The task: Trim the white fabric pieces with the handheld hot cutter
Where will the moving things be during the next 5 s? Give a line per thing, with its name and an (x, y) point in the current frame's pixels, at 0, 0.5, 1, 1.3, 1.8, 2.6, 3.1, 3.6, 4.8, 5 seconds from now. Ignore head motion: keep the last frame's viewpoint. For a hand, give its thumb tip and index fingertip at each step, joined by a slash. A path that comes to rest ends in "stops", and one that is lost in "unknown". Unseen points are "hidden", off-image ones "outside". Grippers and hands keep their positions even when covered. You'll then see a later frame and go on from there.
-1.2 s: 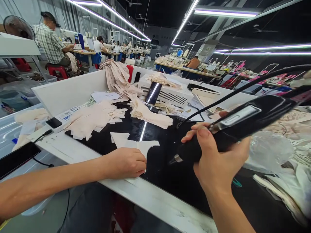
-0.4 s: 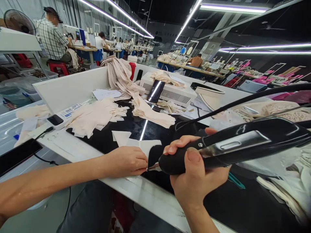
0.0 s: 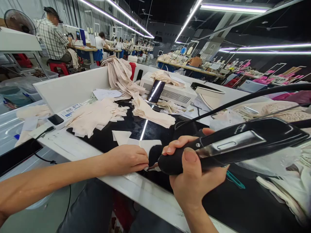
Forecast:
black handheld hot cutter: (229, 146) (229, 146) (228, 145) (227, 145) (227, 145) (224, 141) (224, 141) (227, 146) (244, 128) (241, 129)
white fabric piece: (138, 144) (138, 143) (138, 143) (138, 143) (138, 144) (138, 144) (138, 144) (139, 145) (137, 170) (135, 172)
left hand: (148, 166)/(146, 167) (146, 163)/(146, 166) (139, 161)/(146, 169) (140, 162)/(146, 169) (139, 162)/(145, 169) (139, 160)/(146, 168) (140, 161)/(146, 169) (139, 160)/(148, 164) (153, 157)/(155, 159) (157, 160)/(159, 161)
right hand: (183, 141)/(206, 131) (182, 141)/(205, 133) (180, 139)/(202, 133) (182, 139)/(205, 132) (182, 139)/(203, 132) (180, 136)/(202, 129) (181, 135)/(203, 128) (181, 139)/(204, 131) (208, 122)/(223, 127) (204, 123)/(217, 127)

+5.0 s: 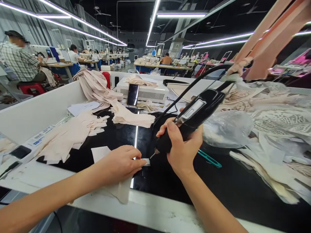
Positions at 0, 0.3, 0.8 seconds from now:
black handheld hot cutter: (191, 118) (186, 118) (185, 119)
right hand: (164, 119)/(177, 120) (161, 122)/(173, 122) (159, 123)/(172, 124)

